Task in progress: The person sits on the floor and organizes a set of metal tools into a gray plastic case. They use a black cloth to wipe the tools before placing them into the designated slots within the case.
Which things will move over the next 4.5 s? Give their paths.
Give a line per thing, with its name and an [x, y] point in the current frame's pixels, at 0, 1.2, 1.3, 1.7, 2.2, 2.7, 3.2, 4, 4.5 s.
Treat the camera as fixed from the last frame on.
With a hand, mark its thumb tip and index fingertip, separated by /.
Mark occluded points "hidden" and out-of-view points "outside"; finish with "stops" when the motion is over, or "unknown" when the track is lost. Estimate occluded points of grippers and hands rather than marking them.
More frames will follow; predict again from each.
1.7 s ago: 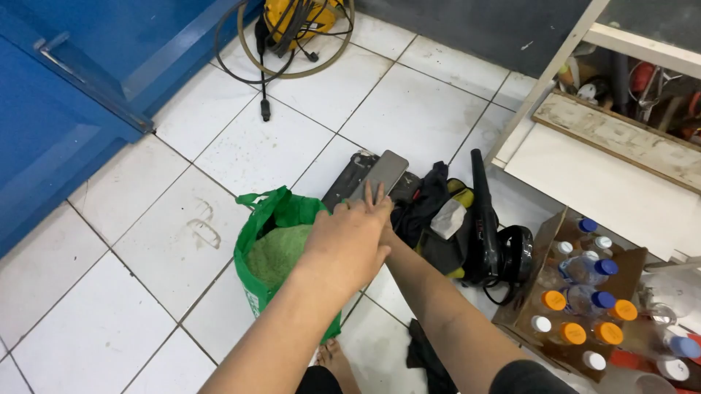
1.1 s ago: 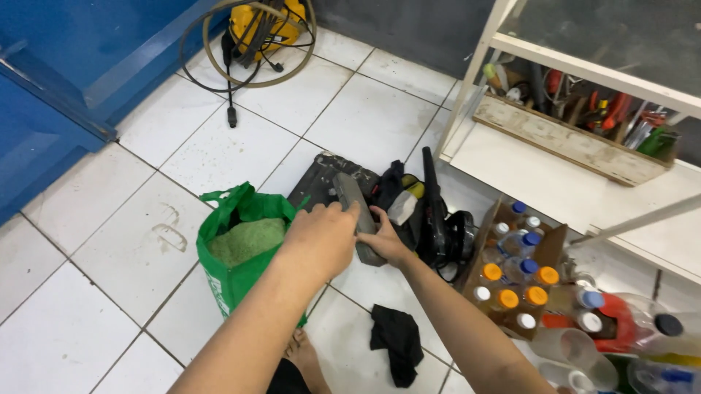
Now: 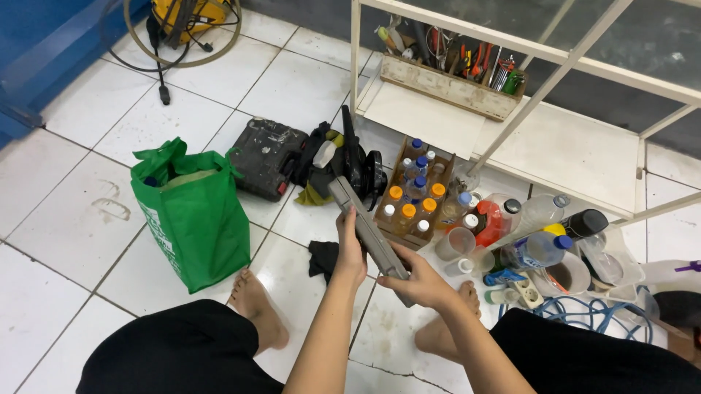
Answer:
gray plastic socket case: [370, 239] [382, 283] [377, 280] [377, 269] [378, 245] [394, 270] [396, 279] [398, 272] [398, 268]
left hand: [354, 201]/[350, 208] [354, 218]/[358, 221] [348, 227]/[363, 227] [370, 229]/[374, 237] [377, 223]/[383, 228] [369, 253]/[361, 260] [359, 284]/[356, 281] [357, 276]/[353, 271] [358, 259]/[356, 268]
right hand: [373, 279]/[379, 239] [364, 242]/[380, 232] [357, 245]/[376, 238] [379, 235]/[381, 241] [370, 252]/[388, 227] [399, 274]/[403, 252] [407, 290]/[401, 274] [391, 313]/[389, 299] [399, 293]/[399, 278]

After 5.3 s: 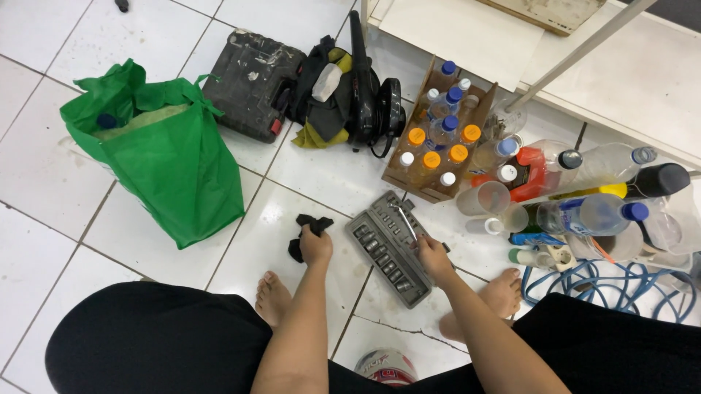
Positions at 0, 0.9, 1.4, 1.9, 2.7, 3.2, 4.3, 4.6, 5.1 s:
black cloth: [308, 233] [379, 254] [358, 250] [357, 275] [360, 258] [361, 198] [364, 239] [391, 244] [413, 257]
L-shaped metal wrench: [409, 224] [335, 233] [316, 202] [337, 231] [331, 200] [365, 226] [305, 223] [306, 221] [310, 233]
left hand: [318, 231]/[312, 227] [313, 181]/[339, 196] [345, 176]/[358, 195] [358, 164]/[364, 186] [372, 168]/[388, 191] [382, 198]/[388, 206] [314, 227]/[307, 226] [312, 227]/[306, 227] [372, 256]/[368, 261]
right hand: [420, 235]/[411, 248] [397, 227]/[410, 236] [370, 229]/[372, 208] [382, 230]/[372, 239] [386, 214]/[379, 231] [385, 165]/[384, 162] [365, 238]/[373, 227] [359, 243]/[359, 229] [420, 241]/[436, 236]

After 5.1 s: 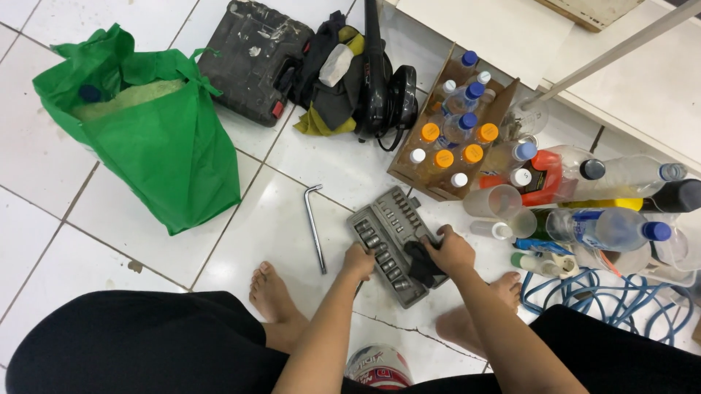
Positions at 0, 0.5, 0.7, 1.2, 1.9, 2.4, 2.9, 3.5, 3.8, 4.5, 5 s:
gray plastic socket case: [399, 245] [401, 233] [400, 230] [409, 234] [411, 242] [410, 246] [416, 260] stops
black cloth: [422, 263] [422, 281] [416, 283] [437, 274] [438, 270] [429, 268] [409, 261] [409, 249] [409, 235] [391, 202] [391, 202]
left hand: [372, 250]/[367, 254] [370, 218]/[377, 221] [383, 225]/[375, 220] [382, 243]/[371, 225] [409, 270]/[393, 245] [380, 244]/[372, 241] [343, 239]/[339, 236] [334, 231]/[332, 239] [337, 223]/[334, 231] [383, 202]/[396, 201] [386, 197]/[393, 198]
right hand: [423, 239]/[440, 235] [411, 251]/[421, 255] [412, 252]/[421, 259] [430, 244]/[437, 246] [441, 244]/[439, 236] [437, 244]/[437, 231] [389, 248]/[400, 249] [399, 226]/[398, 229] [405, 201]/[397, 209] [404, 184]/[384, 193] [396, 205]/[387, 196]

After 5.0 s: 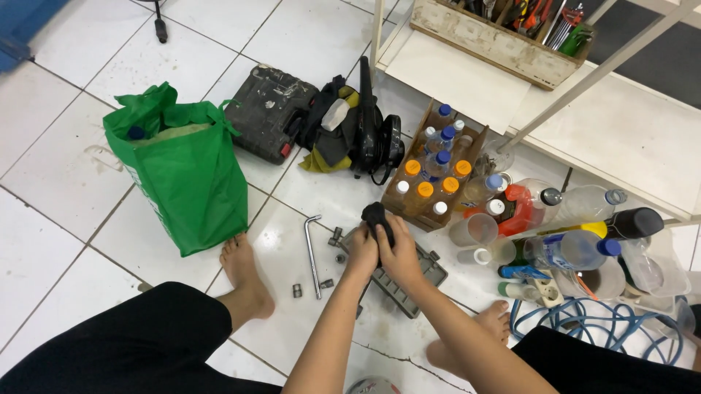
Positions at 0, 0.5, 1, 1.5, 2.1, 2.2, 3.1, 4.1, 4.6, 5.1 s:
black cloth: [377, 222] [385, 231] [383, 220] [394, 237] [393, 235] [396, 239] [396, 238] [383, 241] [402, 219] [394, 234]
large metal socket: hidden hidden hidden hidden hidden hidden hidden [377, 231] [382, 214] hidden
left hand: [374, 219]/[381, 222] [380, 228]/[386, 234] [377, 228]/[389, 240] [388, 231]/[399, 250] [384, 220]/[393, 235] [387, 223]/[397, 238] [389, 213]/[390, 228] [376, 222]/[384, 234] [389, 208]/[387, 212] [397, 220]/[394, 214]
right hand: [381, 224]/[374, 217] [384, 221]/[387, 229] [385, 222]/[382, 219] [404, 213]/[392, 225] [393, 214]/[388, 214] [394, 213]/[387, 215] [392, 205]/[390, 209] [392, 224]/[384, 223] [402, 207]/[400, 198] [393, 219]/[389, 227]

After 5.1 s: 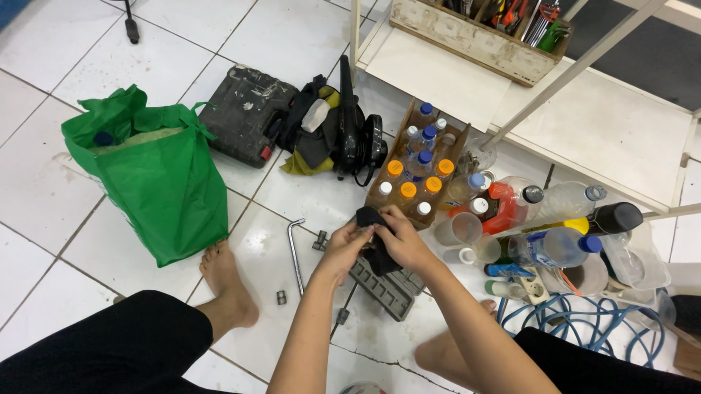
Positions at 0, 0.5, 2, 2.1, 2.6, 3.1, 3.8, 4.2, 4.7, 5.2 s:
black cloth: [376, 239] [371, 241] [381, 224] [378, 222] [362, 226] [381, 218] [373, 236] [377, 235] [365, 275] [362, 321]
large metal socket: hidden hidden [355, 220] [360, 219] [347, 225] [351, 210] [359, 216] [364, 219] [328, 204] [352, 218]
left hand: [378, 224]/[375, 218] [371, 221]/[364, 216] [353, 216]/[352, 207] [356, 214]/[352, 206] [336, 224]/[345, 219] [344, 206]/[353, 196] [364, 211]/[369, 244] [360, 213]/[368, 234] [317, 202]/[335, 217] [355, 225]/[348, 219]
right hand: [374, 223]/[371, 231] [373, 222]/[362, 222] [385, 196]/[386, 201] [369, 209]/[364, 208] [355, 226]/[351, 220] [386, 196]/[371, 194] [379, 222]/[367, 224] [395, 196]/[388, 210] [355, 251]/[354, 258] [361, 234]/[353, 197]

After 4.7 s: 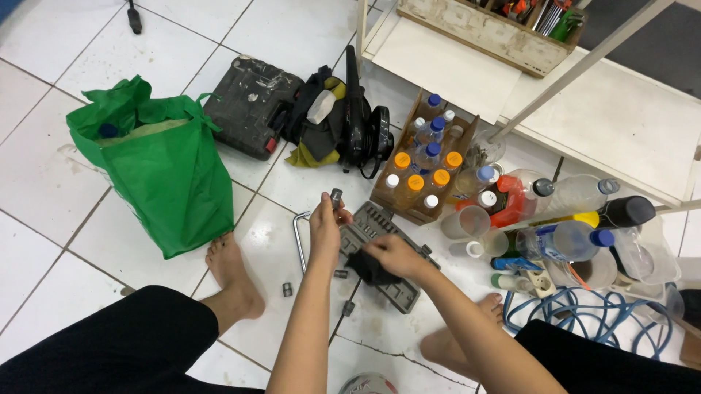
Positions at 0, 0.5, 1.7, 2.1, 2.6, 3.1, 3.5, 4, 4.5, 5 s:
gray plastic socket case: [388, 255] [388, 255] [356, 233] [355, 237] [362, 240] [364, 243] [364, 241] [360, 243] [356, 243] [363, 245]
black cloth: [371, 268] [369, 314] stops
large metal socket: [335, 197] [360, 211] [405, 245] [385, 253] [334, 253] [325, 259] stops
left hand: [325, 194]/[343, 210] [363, 218]/[356, 212] [354, 260]/[334, 239] [326, 261]/[316, 241] [336, 276]/[324, 247] [332, 272]/[322, 254] [332, 271]/[319, 258] [302, 267]/[303, 254] [308, 264]/[305, 248] [326, 265]/[312, 254]
right hand: [362, 244]/[361, 251] [369, 227]/[361, 189] [409, 244]/[400, 247] [384, 265]/[381, 249] [334, 260]/[333, 247] [333, 263]/[327, 252] [348, 258]/[334, 246] [385, 278]/[373, 274] [384, 280]/[369, 273] [386, 281]/[375, 276]

